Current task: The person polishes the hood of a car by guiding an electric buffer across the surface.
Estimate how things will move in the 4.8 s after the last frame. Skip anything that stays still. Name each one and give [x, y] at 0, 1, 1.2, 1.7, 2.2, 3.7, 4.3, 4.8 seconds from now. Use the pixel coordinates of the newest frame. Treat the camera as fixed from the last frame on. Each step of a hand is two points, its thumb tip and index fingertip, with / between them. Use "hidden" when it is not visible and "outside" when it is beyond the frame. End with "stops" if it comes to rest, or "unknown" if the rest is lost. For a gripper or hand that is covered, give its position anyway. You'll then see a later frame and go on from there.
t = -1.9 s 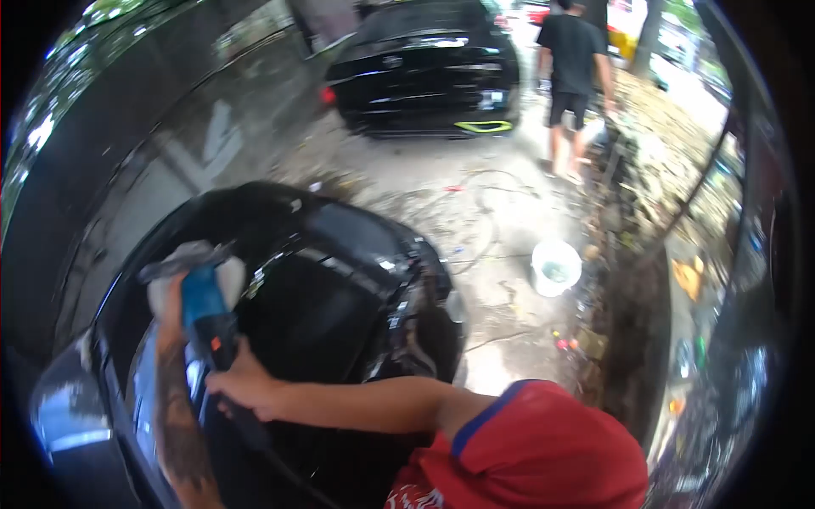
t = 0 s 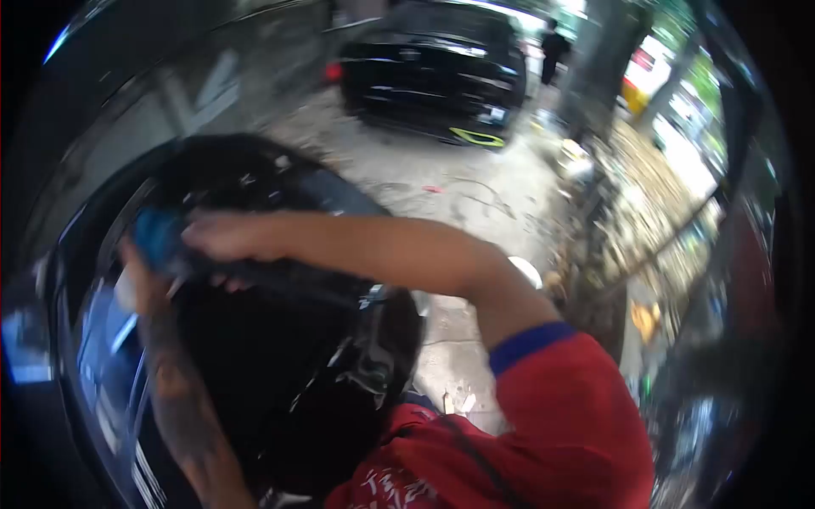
blue and black electric buffer with white pad: [163, 242] [99, 305] [98, 316] [124, 269] [175, 202] [78, 275] [124, 217] [176, 190]
left hand: [165, 258]/[141, 244] [71, 296]/[91, 291] [59, 309]/[83, 303] [91, 279]/[109, 291] [136, 205]/[147, 239] [48, 303]/[75, 306] [85, 232]/[113, 237] [146, 175]/[163, 187]
right hand: [185, 236]/[183, 239] [108, 318]/[118, 285] [116, 328]/[107, 293] [153, 257]/[136, 240] [218, 184]/[200, 172] [84, 237]/[79, 232] [147, 182]/[134, 177] [201, 193]/[198, 172]

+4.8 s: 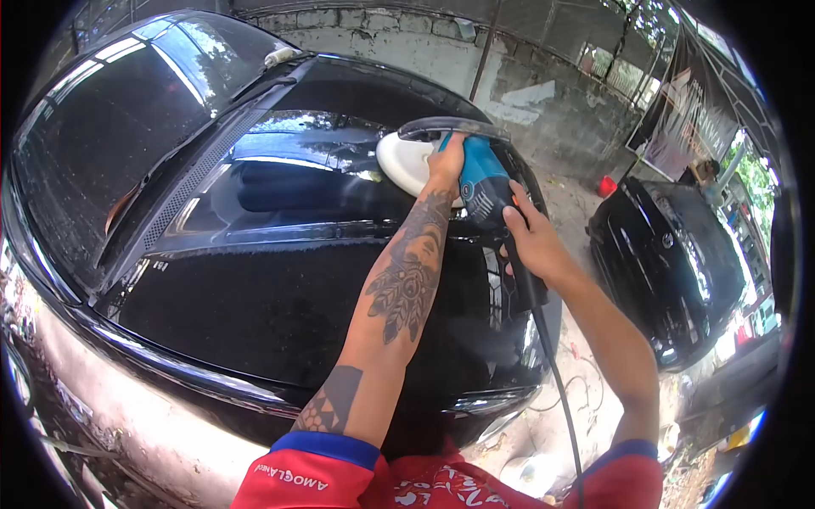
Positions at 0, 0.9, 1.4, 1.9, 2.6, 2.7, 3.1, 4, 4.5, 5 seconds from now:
blue and black electric buffer with white pad: [476, 168] [340, 125] [351, 122] [404, 139] [490, 158] [481, 147] [422, 120] [309, 146] [290, 152] [382, 139]
left hand: [464, 125]/[458, 145] [316, 89]/[340, 98] [324, 89]/[348, 100] [381, 98]/[394, 114] [477, 126]/[465, 148] [471, 120]/[460, 143] [406, 87]/[381, 124] unknown
right hand: [504, 209]/[511, 185] [360, 158]/[372, 130] [386, 189]/[391, 149] [442, 203]/[445, 167] [519, 219]/[524, 192] [511, 207]/[515, 181] [471, 162]/[470, 141] [400, 170]/[383, 134] [387, 167]/[365, 131] [491, 174]/[463, 134]

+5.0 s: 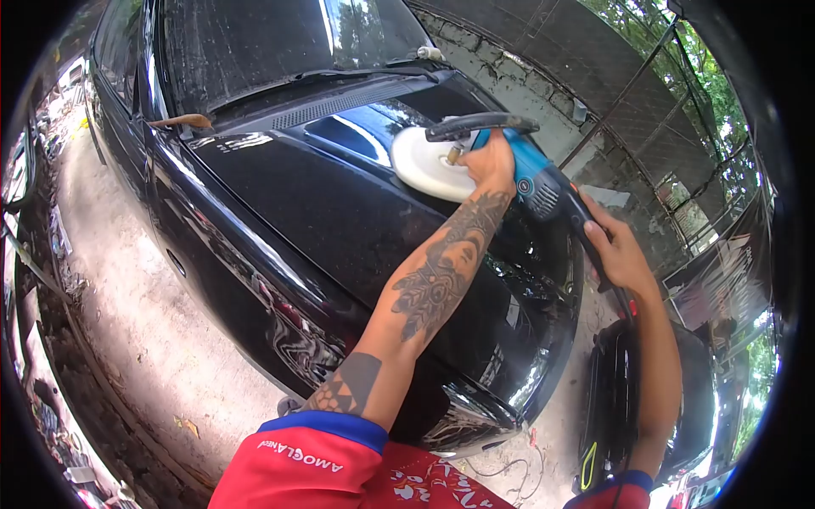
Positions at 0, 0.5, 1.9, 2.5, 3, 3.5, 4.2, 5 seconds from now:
blue and black electric buffer with white pad: [525, 165] [469, 111] [519, 135] [480, 119] [533, 186] [465, 138] [529, 165] [428, 101]
left hand: [498, 116]/[461, 160] [435, 65]/[413, 116] [503, 104]/[486, 130] [459, 77]/[415, 125] [511, 134]/[472, 172] [433, 85]/[393, 134] [494, 117]/[461, 163] [390, 57]/[364, 115]
right hand: [587, 224]/[579, 191] [537, 154]/[526, 128] [570, 175]/[563, 152] [546, 167]/[538, 138] [585, 260]/[586, 201] [551, 223]/[537, 148] [616, 242]/[596, 174] [534, 158]/[508, 98]

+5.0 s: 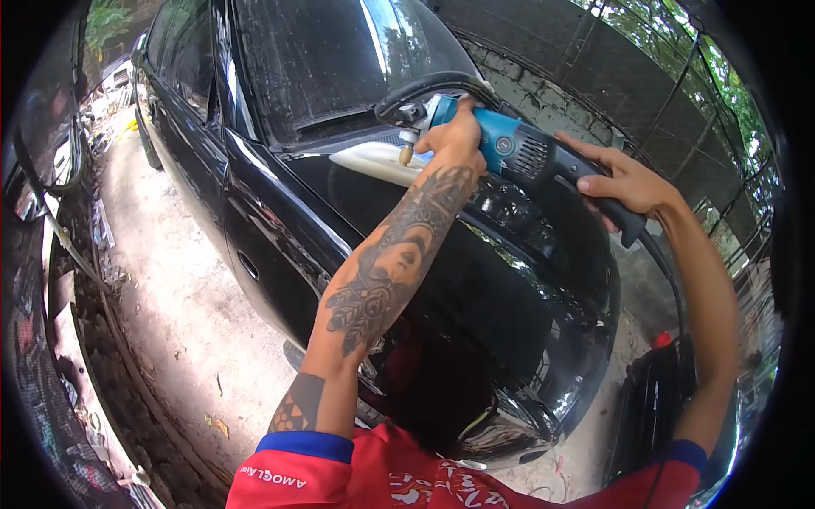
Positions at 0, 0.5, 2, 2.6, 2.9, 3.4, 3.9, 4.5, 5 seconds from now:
blue and black electric buffer with white pad: [497, 137] [551, 178] [582, 205] [508, 144] [492, 132] [502, 132] [549, 164] [508, 132] [577, 188]
left hand: [461, 97]/[435, 145] [527, 131]/[489, 175] [546, 165]/[544, 178] [468, 107]/[458, 130] [452, 96]/[444, 119] [462, 97]/[451, 132] [520, 130]/[489, 171] [467, 94]/[441, 146] [545, 145]/[516, 191]
right hand: [581, 186]/[560, 138] [633, 222]/[615, 183] [627, 264]/[629, 218] [572, 196]/[561, 150] [559, 183]/[546, 139] [568, 177]/[553, 134] [611, 210]/[597, 168] [582, 171]/[560, 137] [637, 239]/[625, 198]

